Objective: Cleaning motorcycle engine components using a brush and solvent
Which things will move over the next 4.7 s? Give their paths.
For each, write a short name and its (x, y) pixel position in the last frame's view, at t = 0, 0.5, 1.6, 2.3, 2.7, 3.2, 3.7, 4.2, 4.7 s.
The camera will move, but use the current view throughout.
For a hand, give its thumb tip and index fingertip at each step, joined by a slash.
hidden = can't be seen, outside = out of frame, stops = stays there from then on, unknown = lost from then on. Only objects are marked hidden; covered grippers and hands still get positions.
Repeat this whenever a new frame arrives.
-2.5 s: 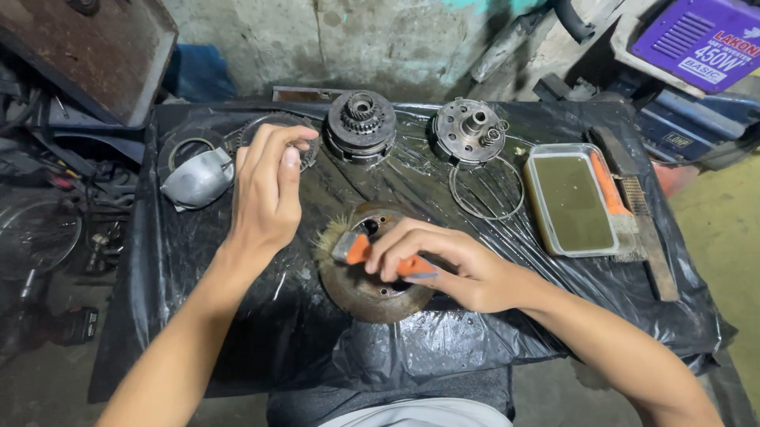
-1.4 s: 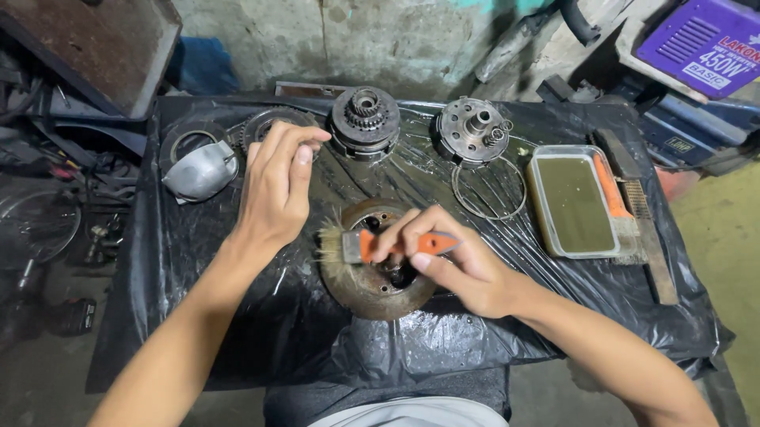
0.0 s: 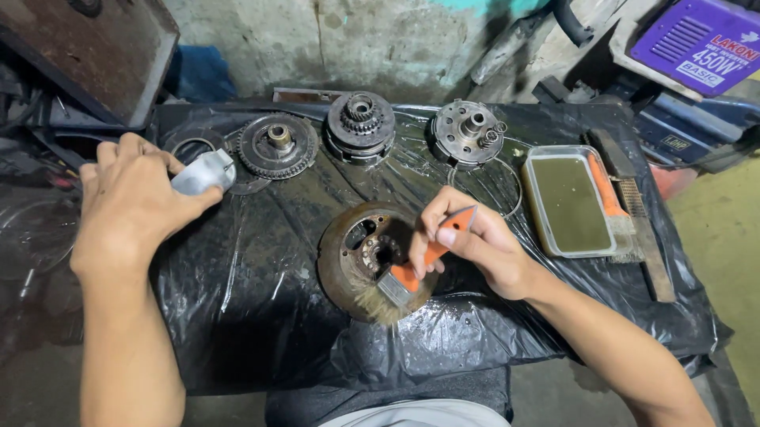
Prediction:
orange-handled paintbrush with blue-grey tip: (413, 269) (407, 274) (395, 257) (398, 260) (395, 261) (398, 239) (389, 259) (402, 283) (452, 208)
silver domed metal cover: (201, 177) (208, 179) (256, 197) (267, 208) stops
left hand: (222, 191)/(185, 177) (213, 172)/(193, 181) (280, 212)/(249, 169) (269, 146)/(259, 147) (222, 124)/(235, 119) (246, 139)/(218, 66) (211, 135)/(222, 125) (226, 134)/(245, 138) (232, 138)/(252, 143)
right hand: (441, 233)/(436, 239) (431, 239)/(427, 246) (432, 231)/(424, 234) (433, 234)/(420, 237) (428, 235)/(415, 237) (438, 223)/(427, 217) (422, 239)/(411, 236) (421, 250)/(411, 254) (485, 170)/(483, 164)

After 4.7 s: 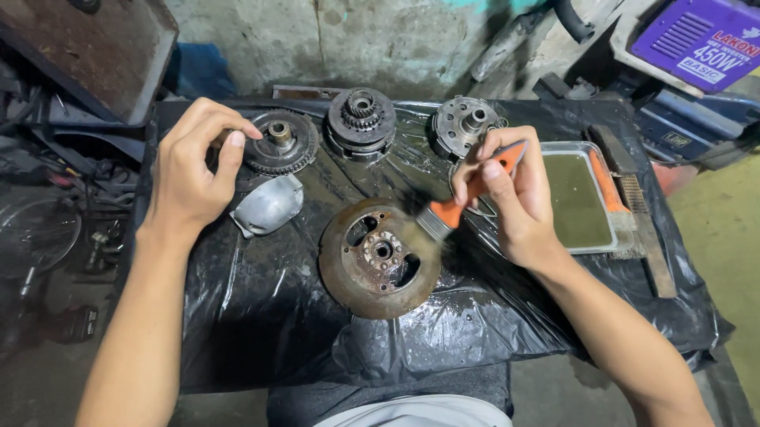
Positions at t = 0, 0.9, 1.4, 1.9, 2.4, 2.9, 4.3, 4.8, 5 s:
orange-handled paintbrush with blue-grey tip: (456, 204) (397, 210) (390, 235) (399, 266) (369, 257) (443, 212) (456, 194) (370, 243) (388, 295)
left hand: (235, 133)/(255, 138) (253, 141)/(244, 92) (255, 142)/(263, 131) stops
right hand: (490, 166)/(487, 160) (442, 217)/(436, 211) (428, 227)/(425, 227) (436, 245)/(432, 243) (395, 261)/(397, 262) (451, 206)/(455, 213) (463, 166)/(463, 150) (408, 257)/(401, 258) (419, 290)/(423, 291)

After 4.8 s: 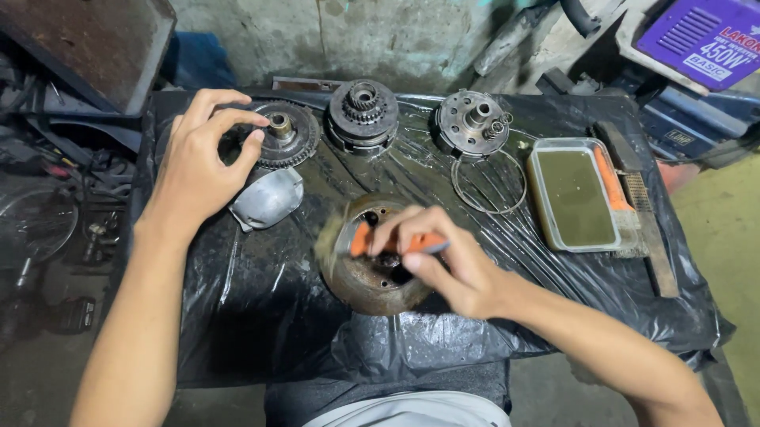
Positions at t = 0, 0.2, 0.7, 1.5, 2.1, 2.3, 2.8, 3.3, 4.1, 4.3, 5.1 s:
orange-handled paintbrush with blue-grey tip: (372, 240) (389, 293) (454, 196) (415, 276) (392, 197) (368, 239) (425, 212) (423, 229) (411, 257) (413, 254) (423, 213)
right hand: (410, 254)/(403, 255) (421, 288)/(425, 290) (465, 178)/(472, 171) (420, 255)/(414, 257) (422, 213)/(407, 209) (418, 253)/(395, 257) (469, 181)/(456, 184) (464, 214)/(446, 214) (448, 282)/(420, 281) (444, 292)/(418, 278) (465, 187)/(452, 186)

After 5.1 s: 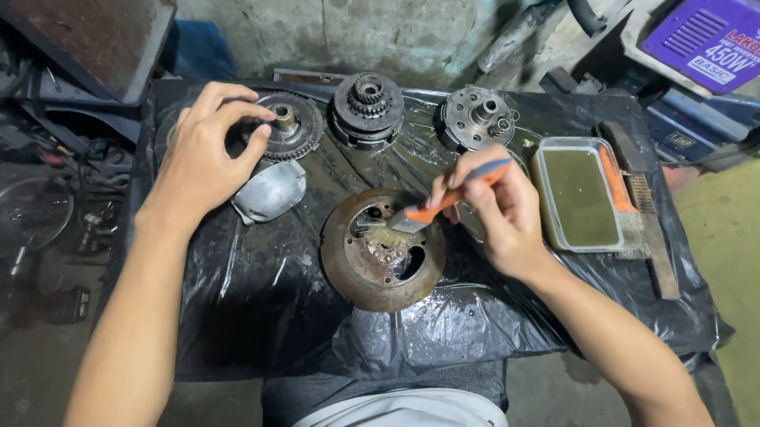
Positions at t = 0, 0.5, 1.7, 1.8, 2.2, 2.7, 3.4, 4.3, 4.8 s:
orange-handled paintbrush with blue-grey tip: (430, 210) (422, 232) (434, 207) (430, 217) (434, 213) (431, 220) (435, 210) (436, 214) (430, 207)
right hand: (474, 184)/(459, 183) (459, 230)/(439, 226) (495, 185)/(472, 184) (481, 195)/(459, 195) (483, 197)/(465, 194) (481, 197)/(460, 198) (483, 190)/(463, 188) stops

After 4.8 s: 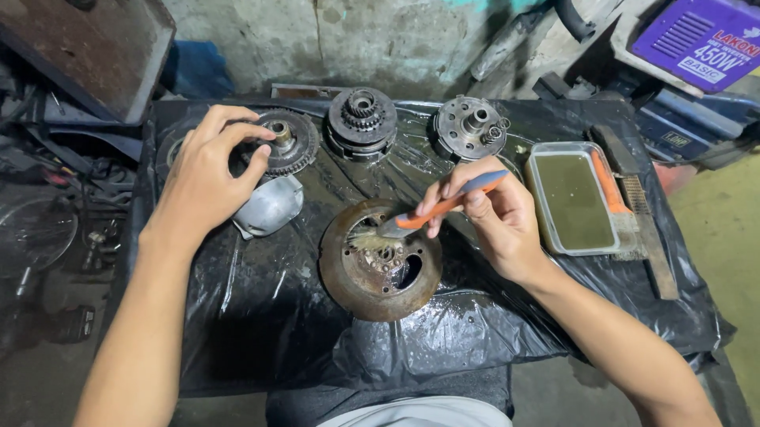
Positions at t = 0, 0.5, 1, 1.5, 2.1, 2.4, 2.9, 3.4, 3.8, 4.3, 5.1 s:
orange-handled paintbrush with blue-grey tip: (422, 217) (431, 222) (428, 229) (423, 222) (422, 222) (422, 226) (431, 223) (420, 234) (444, 211) (425, 222) (421, 229)
left hand: (262, 152)/(271, 138) (263, 152)/(271, 138) (263, 152)/(272, 138) (264, 153)/(272, 139) (264, 152)/(272, 139) (263, 152)/(272, 139) (264, 152)/(273, 139) (265, 153)/(273, 141) (263, 152)/(272, 139) (253, 135)/(271, 136) (251, 135)/(274, 138)
right hand: (474, 198)/(452, 195) (475, 197)/(458, 199) (472, 207)/(453, 207) (474, 205)/(454, 204) (473, 206)/(454, 201) (470, 211)/(451, 207) (472, 205)/(456, 204) (464, 215)/(445, 218) (492, 179)/(476, 184) (472, 202)/(452, 201) (468, 221)/(449, 218)

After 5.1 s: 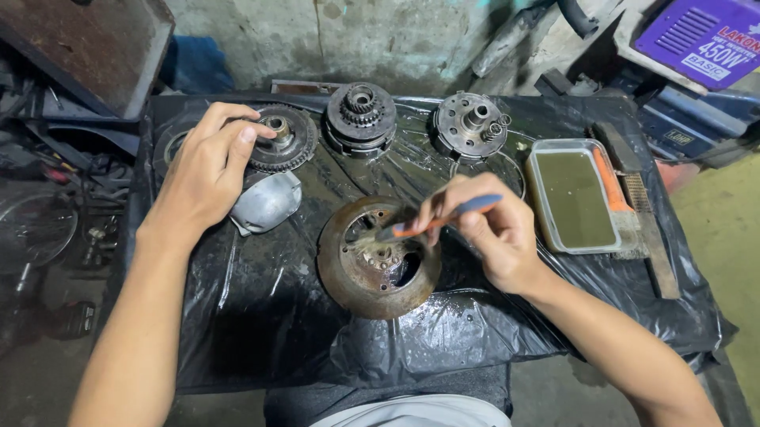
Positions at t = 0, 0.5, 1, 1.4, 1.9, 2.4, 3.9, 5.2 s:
orange-handled paintbrush with blue-grey tip: (419, 227) (414, 238) (430, 223) (434, 222) (454, 194) (455, 204) (386, 216) (421, 200)
right hand: (468, 219)/(448, 215) (453, 242)/(434, 241) (489, 216)/(464, 209) (491, 222)/(466, 217) (480, 146)/(473, 149) (471, 157)/(460, 160) (426, 236)/(395, 232) (431, 212)/(430, 198)

